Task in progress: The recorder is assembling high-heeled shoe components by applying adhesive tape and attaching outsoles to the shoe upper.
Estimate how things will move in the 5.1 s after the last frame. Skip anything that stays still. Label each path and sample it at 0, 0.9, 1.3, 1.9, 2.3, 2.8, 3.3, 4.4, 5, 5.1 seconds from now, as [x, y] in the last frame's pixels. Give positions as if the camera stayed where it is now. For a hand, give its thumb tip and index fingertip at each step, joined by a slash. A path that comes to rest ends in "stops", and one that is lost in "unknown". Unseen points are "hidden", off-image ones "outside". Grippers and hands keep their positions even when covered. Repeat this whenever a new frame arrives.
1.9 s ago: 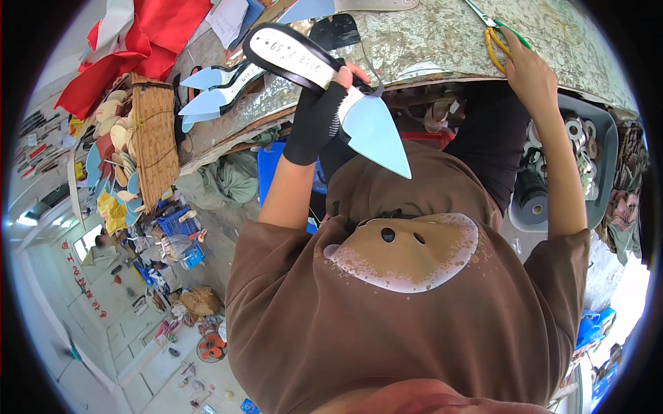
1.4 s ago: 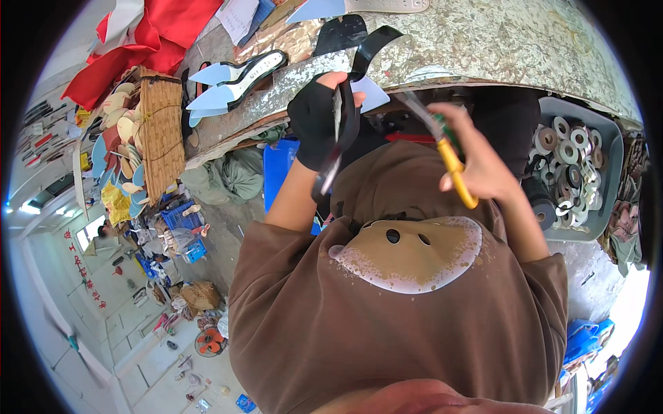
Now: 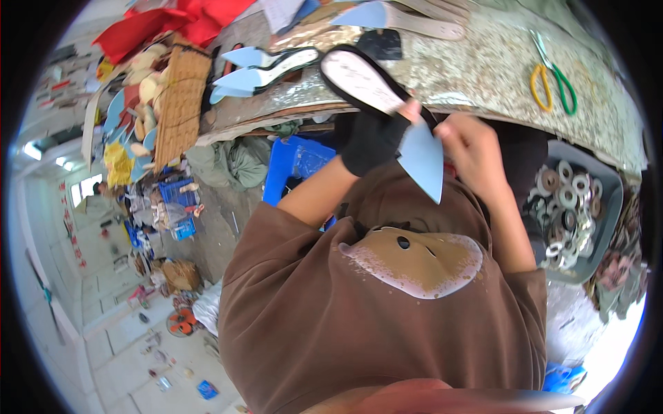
black-edged insole with blue toe, stamped 39: [394, 109] [264, 68] [264, 60] stops
long black tape strip: hidden hidden hidden hidden [600, 175] [585, 188] [516, 236] [474, 176] [438, 190] [409, 188]
left hand: [410, 106]/[411, 103] [306, 55]/[285, 41] [286, 63]/[263, 46] [334, 139]/[332, 121] [447, 168]/[450, 143] [481, 236]/[507, 190] [357, 229]/[351, 224] [393, 147]/[391, 136] [378, 189]/[374, 194] [372, 196]/[371, 202]
right hand: [440, 131]/[442, 128] [556, 163]/[558, 163] [637, 169]/[637, 170] unknown

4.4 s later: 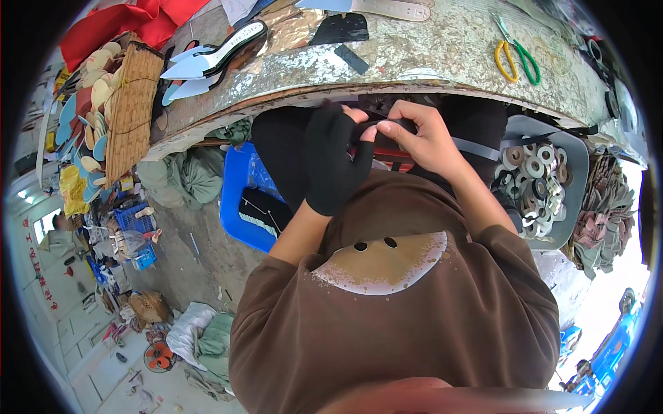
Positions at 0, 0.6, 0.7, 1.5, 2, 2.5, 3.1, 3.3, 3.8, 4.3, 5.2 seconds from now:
scissors with green and yellow handles: [513, 52] [513, 52] [513, 52] [513, 52] [515, 49] [446, 163] [498, 106] [511, 58] stops
insole with blue toe, red lettering: [363, 6] [363, 6] [363, 6] [363, 6] [363, 6] [363, 6] [363, 6] [363, 6] [356, 9] [384, 50] [389, 50]
long black tape strip: [456, 145] [418, 167] [391, 165] [445, 159] [439, 159] [427, 150] [442, 153] [450, 148] [469, 161] [447, 98] [460, 74]
left hand: [367, 125]/[365, 112] [355, 173]/[349, 180] [351, 180]/[349, 189] [379, 138]/[373, 128] [393, 121]/[388, 114] [395, 115]/[377, 105] [394, 130]/[391, 122] [404, 112]/[404, 106] [343, 10]/[330, 7] [366, 42]/[365, 23] [369, 36]/[368, 29]
right hand: [381, 129]/[390, 131] [397, 163]/[404, 159] [386, 135]/[390, 126] [478, 76]/[483, 58] [525, 71]/[526, 54] [450, 183]/[435, 149] [482, 107]/[488, 88] [488, 78]/[491, 55] [400, 136]/[400, 140] [402, 30]/[394, 32] [385, 26]/[385, 23]

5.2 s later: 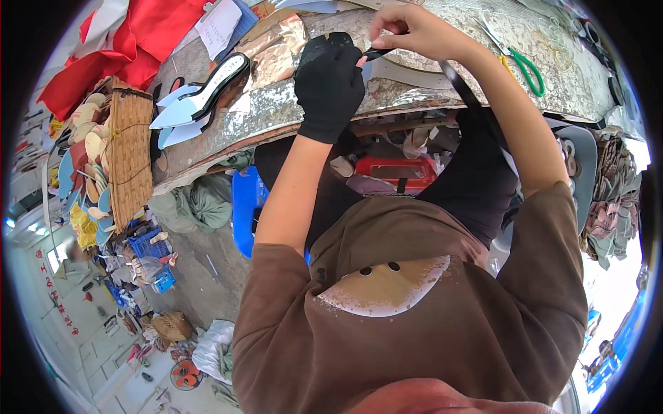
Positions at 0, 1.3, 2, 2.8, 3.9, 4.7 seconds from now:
insole with blue toe, red lettering: [385, 70] [392, 75] [445, 92] [348, 190] [395, 168] [406, 170]
long black tape strip: [464, 93] [463, 114] [445, 75] [405, 136] [502, 175] [510, 186]
left hand: [362, 58]/[360, 50] [386, 56]/[385, 56] [427, 81]/[425, 73] [350, 163]/[343, 148] [387, 147]/[385, 134] [420, 160]/[419, 134]
right hand: [378, 44]/[378, 40] [426, 62]/[424, 58] [459, 78]/[465, 72] [436, 144]/[437, 136] [403, 151]/[409, 144] [408, 144]/[411, 142]

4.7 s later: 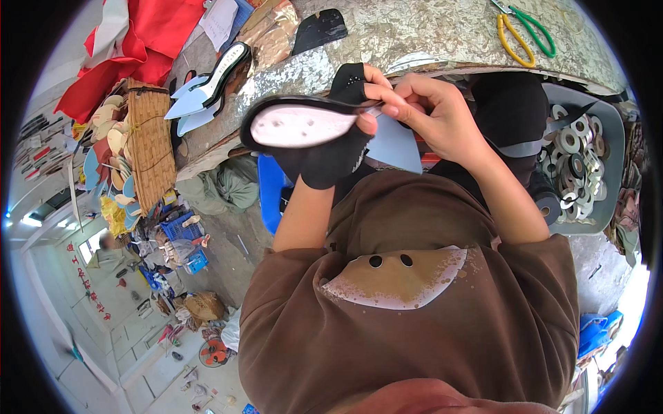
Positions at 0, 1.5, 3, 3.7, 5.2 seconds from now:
scissors with green and yellow handles: [519, 27] [434, 149] [512, 4] stops
insole with blue toe, red lettering: [337, 124] [408, 174] [335, 108] [205, 82] [201, 91]
long black tape strip: [513, 149] [492, 127] stops
left hand: [386, 119]/[395, 96] [412, 123]/[409, 109] [343, 95]/[344, 91] [239, 51]/[218, 49] outside
right hand: [392, 109]/[398, 108] [416, 165]/[424, 122] [381, 106]/[394, 112] [377, 9]/outside outside

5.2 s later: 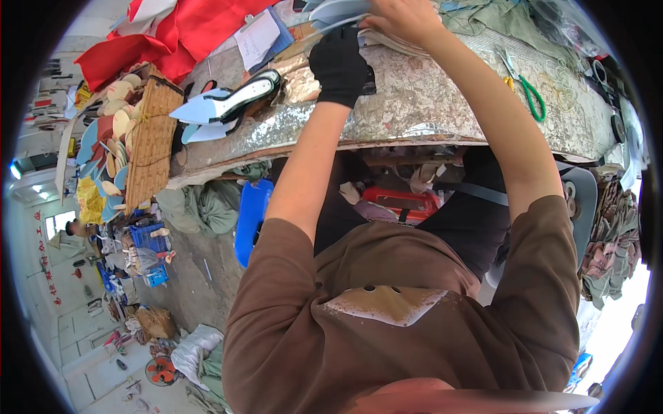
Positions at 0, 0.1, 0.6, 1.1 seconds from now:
plain insole with blue toe: [357, 33] [355, 37] [381, 89] [406, 130]
left hand: [354, 44]/[354, 32] [356, 44]/[356, 31] [389, 109]/[389, 101] [396, 155]/[395, 147]
right hand: [368, 20]/outside [372, 12]/outside [390, 29]/outside [408, 45]/outside

